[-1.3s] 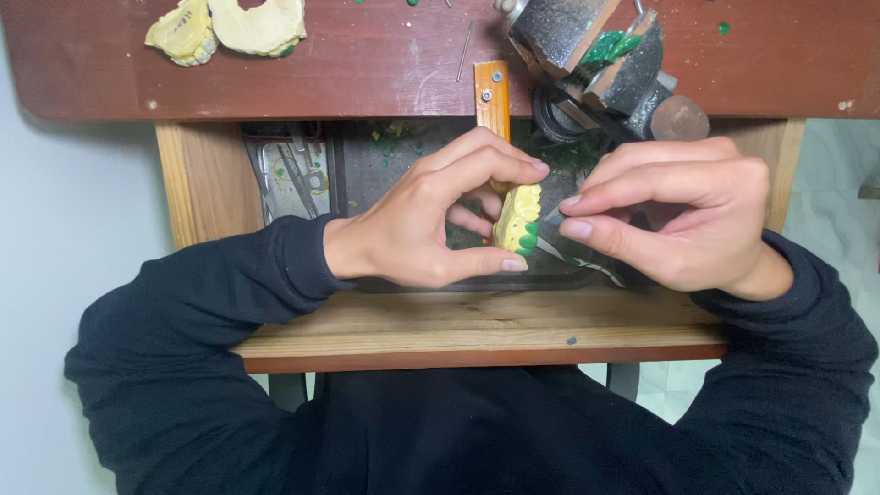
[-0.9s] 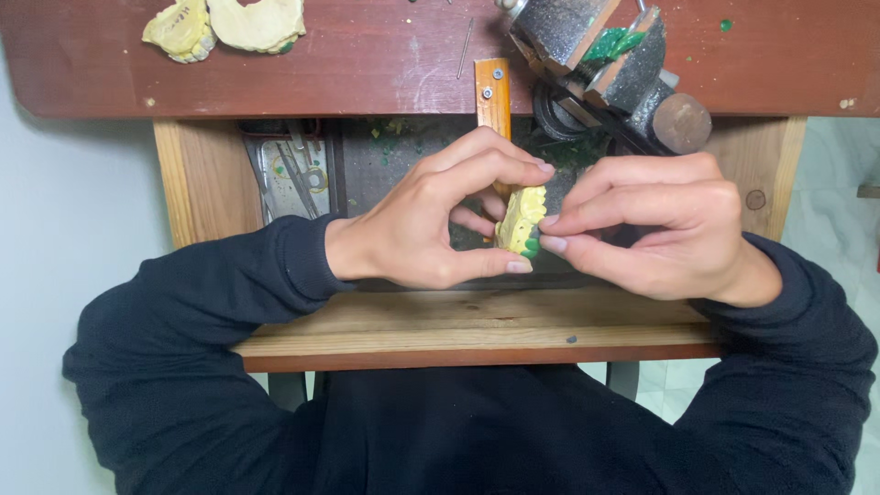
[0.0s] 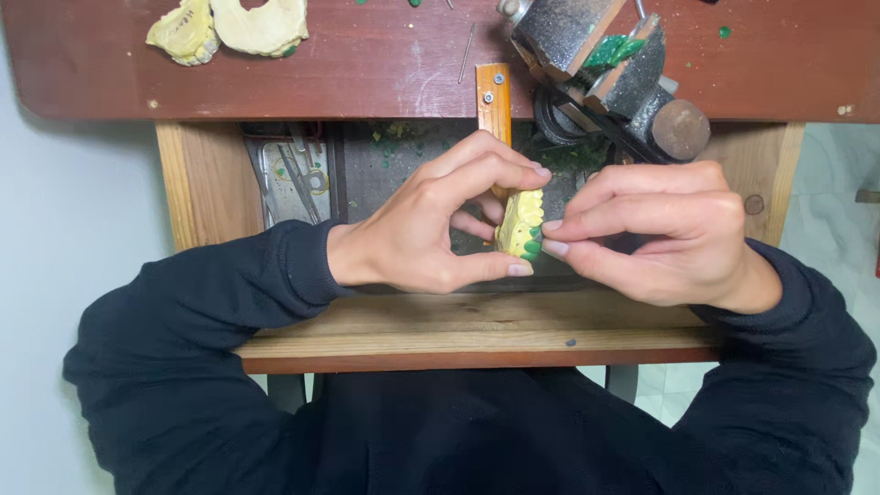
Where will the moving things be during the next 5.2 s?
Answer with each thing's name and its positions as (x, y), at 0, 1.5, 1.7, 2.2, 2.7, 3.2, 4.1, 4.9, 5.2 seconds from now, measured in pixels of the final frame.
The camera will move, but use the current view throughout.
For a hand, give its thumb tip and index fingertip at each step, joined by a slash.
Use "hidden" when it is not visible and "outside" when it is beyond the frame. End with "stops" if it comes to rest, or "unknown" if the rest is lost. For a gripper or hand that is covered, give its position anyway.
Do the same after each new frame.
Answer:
small folded gray sandpaper strip: (549, 237) (554, 237) (537, 240) (534, 239) (558, 228) (538, 238) (529, 241) (535, 241) (541, 241)
right hand: (545, 238)/(551, 229) (555, 242)/(565, 228) (544, 249)/(545, 233) (537, 246)/(542, 233) (559, 233)/(570, 198) (562, 256)/(545, 245) (535, 247)/(555, 234) (538, 245)/(569, 244) (542, 244)/(573, 242)

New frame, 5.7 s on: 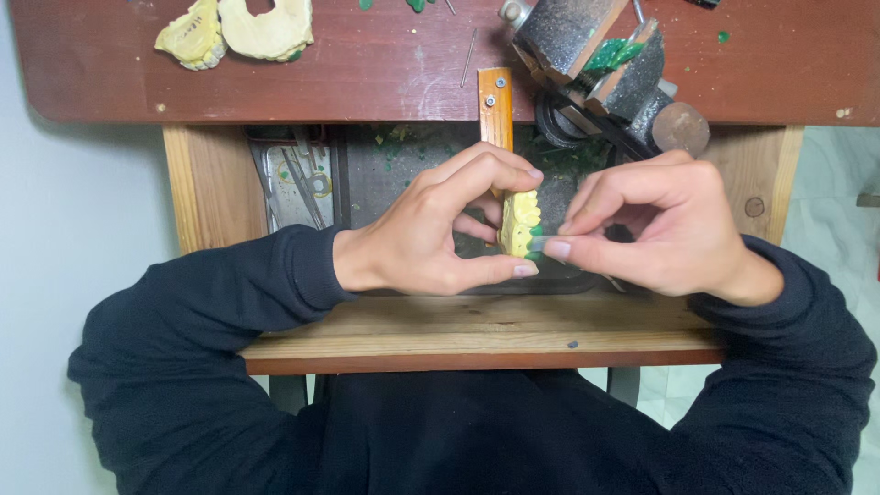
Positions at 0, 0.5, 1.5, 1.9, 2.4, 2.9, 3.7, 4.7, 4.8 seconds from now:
small folded gray sandpaper strip: (542, 243) (549, 241) (540, 245) (533, 246) (528, 249) (529, 249) (560, 245) (537, 247) (527, 246)
right hand: (547, 248)/(576, 245) (574, 245)/(562, 237) (577, 251)/(550, 237) (564, 253)/(545, 239) (567, 259)/(538, 243) (565, 250)/(540, 240) (582, 238)/(568, 241) (566, 252)/(545, 242) (556, 259)/(533, 244)

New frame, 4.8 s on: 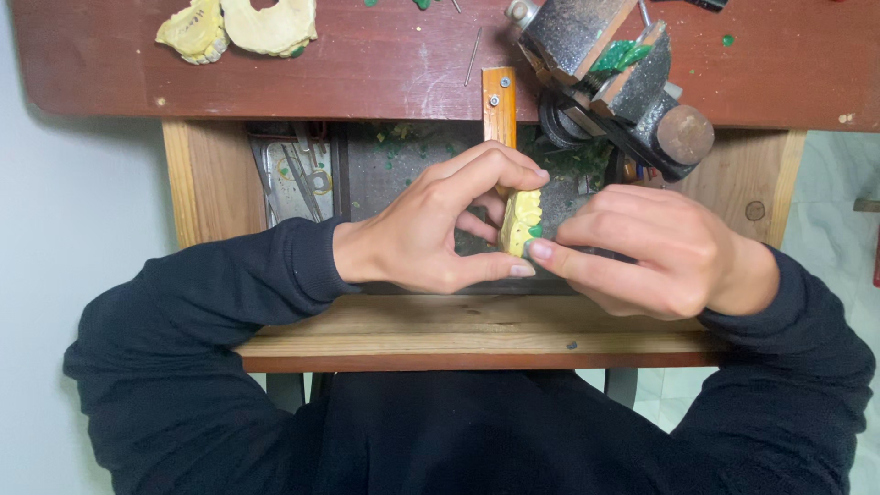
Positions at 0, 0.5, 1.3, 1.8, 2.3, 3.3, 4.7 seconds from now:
small folded gray sandpaper strip: (531, 247) (533, 252) (528, 252) (530, 254) (536, 252) (566, 246) (531, 250)

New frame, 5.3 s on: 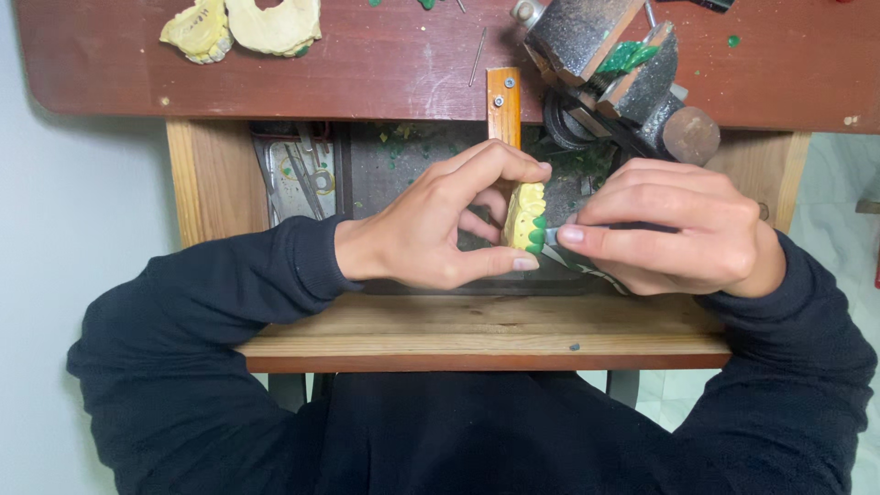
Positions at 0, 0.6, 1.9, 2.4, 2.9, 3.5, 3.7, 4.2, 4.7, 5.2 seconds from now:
yellow dental cast with green wax teeth: (527, 219) (533, 220) (542, 237) (545, 241) stops
small folded gray sandpaper strip: (555, 237) (544, 242) (568, 258) (572, 253) (565, 257) (573, 247) (576, 246) (565, 262) (585, 256) (566, 263)
left hand: (529, 267)/(543, 180) (532, 267)/(560, 178) (540, 282)/(578, 189) (543, 286)/(578, 192) (544, 288)/(579, 194) (540, 286)/(577, 192) (541, 287)/(578, 193) (540, 288)/(576, 197) (538, 285)/(575, 196) (539, 289)/(568, 197)
right hand: (572, 237)/(564, 230) (579, 247)/(546, 242) (578, 274)/(574, 251) (569, 260)/(581, 229) (559, 256)/(579, 238) (574, 242)/(599, 224) (577, 240)/(606, 220) (562, 255)/(591, 235) (592, 256)/(612, 231) (565, 252)/(591, 231)

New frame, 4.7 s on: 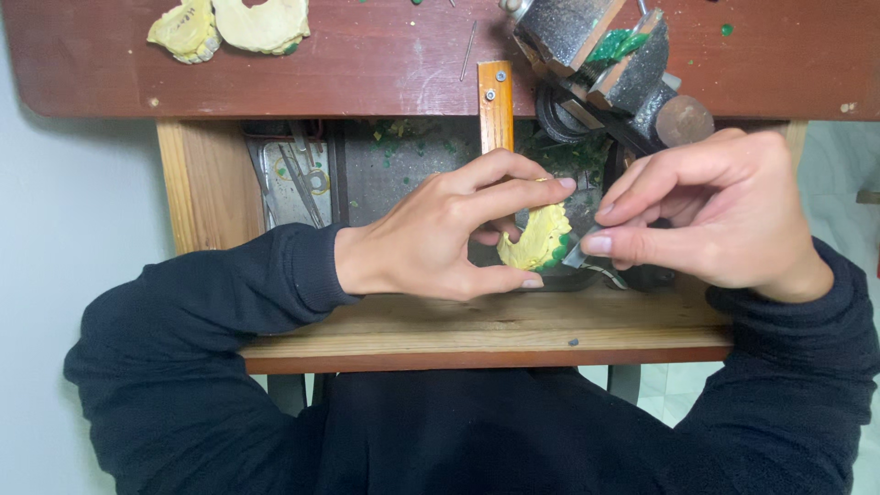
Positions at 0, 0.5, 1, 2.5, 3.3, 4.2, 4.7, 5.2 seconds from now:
yellow dental cast with green wax teeth: (539, 238) (537, 239) (535, 240) (537, 241) (535, 240) (534, 237) (529, 230) (526, 223)
small folded gray sandpaper strip: (580, 250) (561, 257) (556, 261) (554, 264) (551, 270) (556, 254) (610, 217) (568, 221)
right hand: (587, 250)/(607, 224) (560, 246)/(586, 224) (559, 249)/(581, 229) (554, 256)/(581, 238) (549, 262)/(573, 251) (559, 244)/(584, 225) (613, 220)/(650, 191) (575, 226)/(596, 218)

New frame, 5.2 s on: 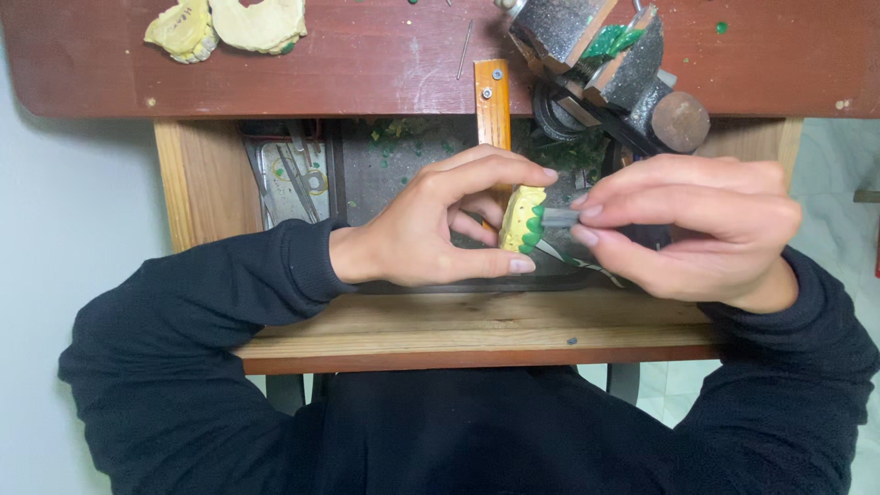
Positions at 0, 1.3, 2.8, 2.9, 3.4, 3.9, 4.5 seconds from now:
small folded gray sandpaper strip: (564, 217) (578, 222) (545, 229) (544, 228) (544, 228) (538, 238) (526, 233)
left hand: (526, 268)/(551, 180) (526, 265)/(555, 185) (529, 273)/(556, 190) (532, 273)/(556, 191) (530, 273)/(551, 193) (525, 282)/(547, 200) (518, 281)/(537, 205)
right hand: (570, 222)/(592, 214) (589, 237)/(581, 175) (545, 239)/(560, 230) (543, 242)/(561, 231) (546, 241)/(565, 231) (544, 248)/(558, 236) (540, 244)/(541, 227)

